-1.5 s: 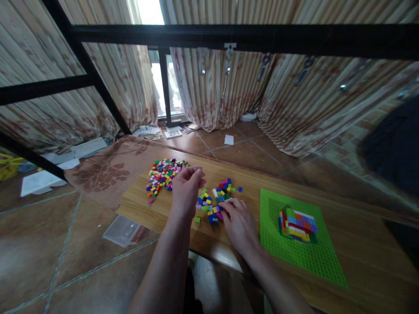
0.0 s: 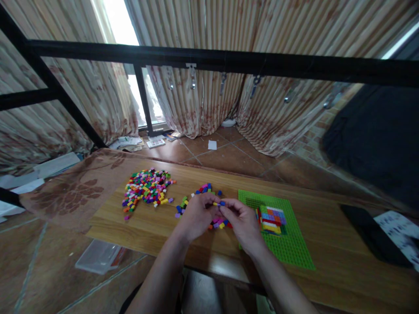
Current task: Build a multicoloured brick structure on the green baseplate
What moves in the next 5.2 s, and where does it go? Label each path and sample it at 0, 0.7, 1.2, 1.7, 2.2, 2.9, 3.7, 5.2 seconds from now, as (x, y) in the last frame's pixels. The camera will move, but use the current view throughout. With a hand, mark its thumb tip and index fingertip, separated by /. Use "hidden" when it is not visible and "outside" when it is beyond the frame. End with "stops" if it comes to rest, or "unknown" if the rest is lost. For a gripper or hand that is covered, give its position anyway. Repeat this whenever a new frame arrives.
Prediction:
small blue brick: (223, 203) hidden hidden (232, 214) (245, 213) (255, 224) (263, 233) (284, 224)
left hand: (221, 208)/(223, 205) (227, 204)/(227, 202) (230, 203)/(229, 201) (198, 211)/(205, 206) (196, 201)/(202, 200) (262, 222)/(257, 222) (273, 232)/(270, 223) (276, 220)/(271, 205)
right hand: (221, 205)/(219, 202) (233, 204)/(229, 206) (234, 202)/(230, 207) (221, 212)/(220, 210) (236, 217)/(233, 207) (247, 226)/(250, 221) (262, 240)/(262, 231) (286, 229)/(282, 220)

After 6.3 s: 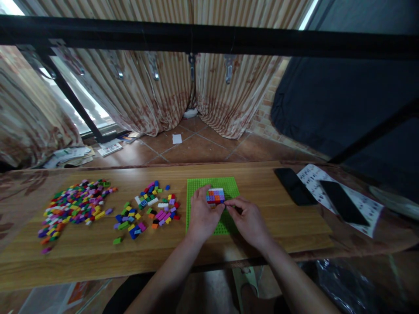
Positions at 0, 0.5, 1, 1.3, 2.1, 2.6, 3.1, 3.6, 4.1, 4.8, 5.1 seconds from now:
small blue brick: hidden hidden hidden hidden hidden hidden (186, 189) (226, 194) (232, 196) (223, 202) (223, 204)
left hand: (219, 205)/(211, 187) (220, 204)/(211, 187) (170, 184)/(168, 177) (137, 194)/(141, 185) (153, 194)/(163, 184) (160, 196)/(162, 194) (185, 193)/(182, 192) (226, 198)/(227, 198) (218, 190)/(220, 201) (207, 201)/(206, 200) (206, 201)/(205, 199)
right hand: (228, 206)/(222, 207) (231, 204)/(224, 204) (236, 194)/(233, 192) (232, 195)/(230, 194) (226, 198)/(225, 196) (225, 197)/(223, 197) (215, 202)/(213, 193) (228, 203)/(227, 193) (232, 204)/(231, 197) (223, 210)/(224, 203) (226, 203)/(225, 202)

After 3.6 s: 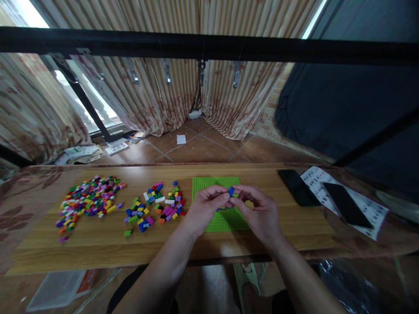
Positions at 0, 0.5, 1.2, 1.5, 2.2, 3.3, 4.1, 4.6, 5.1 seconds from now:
small blue brick: (231, 191) (237, 194) (227, 200) stops
small red brick: hidden hidden hidden hidden hidden (179, 217) (181, 215) (185, 210) (181, 199)
left hand: (231, 195)/(232, 195) (223, 187)/(225, 198) (212, 199)/(210, 198) (211, 198)/(210, 197) (212, 200)/(211, 198) (145, 168)/(148, 172) (103, 183)/(106, 181) (123, 184)/(125, 182) (150, 184)/(151, 184)
right hand: (233, 199)/(232, 190) (237, 201)/(236, 195) (228, 207)/(228, 201) (230, 201)/(230, 200) (227, 203)/(230, 202) (233, 193)/(231, 194) (184, 218)/(182, 213) (188, 209)/(187, 211) (182, 202)/(180, 204)

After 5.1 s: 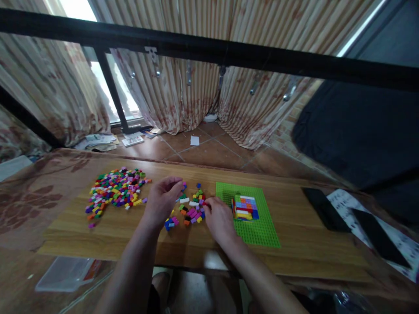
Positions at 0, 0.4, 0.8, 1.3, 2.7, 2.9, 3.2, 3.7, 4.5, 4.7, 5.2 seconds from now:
small yellow brick: hidden hidden hidden hidden (225, 207) (229, 211) (247, 213) (249, 214) (248, 214) (251, 214) (252, 214)
left hand: (188, 183)/(184, 183) (186, 183)/(183, 183) (166, 181)/(165, 179) (168, 188)/(170, 188) (230, 208)/(227, 199) (235, 211)/(232, 200) (242, 210)/(240, 204) (239, 208)/(237, 196) (241, 211)/(238, 193) stops
right hand: (206, 205)/(204, 207) (208, 208)/(204, 208) (208, 212)/(202, 210) (197, 199)/(195, 196) (226, 211)/(224, 206) (229, 213)/(225, 206) (249, 216)/(244, 212) (255, 216)/(250, 210) (251, 217)/(248, 213) (254, 217)/(250, 212) (256, 217)/(249, 213)

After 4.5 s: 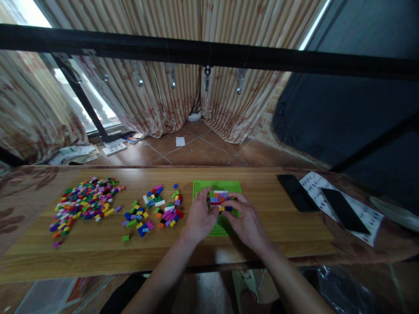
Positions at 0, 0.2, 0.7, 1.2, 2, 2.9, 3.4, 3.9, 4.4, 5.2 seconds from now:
left hand: (215, 207)/(213, 189) (216, 207)/(212, 189) (217, 208)/(214, 189) (220, 208)/(213, 189) (220, 209)/(215, 191) (207, 207)/(203, 192) (168, 207)/(175, 208) (167, 201)/(170, 201) (216, 209)/(216, 205) (224, 214)/(222, 203)
right hand: (225, 211)/(221, 208) (226, 210)/(223, 207) (229, 211)/(222, 207) (232, 212)/(224, 201) (230, 205)/(229, 200) (225, 212)/(225, 213) (226, 211)/(224, 211) (229, 207)/(225, 205) (222, 211)/(216, 206) (224, 216)/(219, 212)

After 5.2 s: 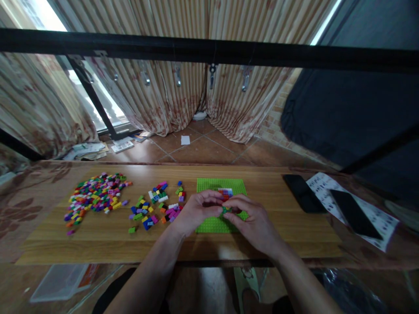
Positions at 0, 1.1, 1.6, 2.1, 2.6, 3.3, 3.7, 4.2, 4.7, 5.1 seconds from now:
left hand: (226, 211)/(225, 200) (221, 201)/(216, 192) (221, 202)/(214, 189) (222, 203)/(214, 189) (223, 202)/(213, 189) (212, 203)/(211, 185) (220, 211)/(220, 184) (220, 217)/(220, 186) (178, 200)/(181, 185) (153, 197)/(158, 187)
right hand: (227, 213)/(222, 209) (230, 207)/(225, 204) (230, 209)/(224, 205) (236, 200)/(234, 196) (231, 202)/(231, 198) (241, 201)/(235, 189) (227, 212)/(226, 184) (230, 215)/(225, 187) (234, 214)/(229, 191) (230, 214)/(224, 193)

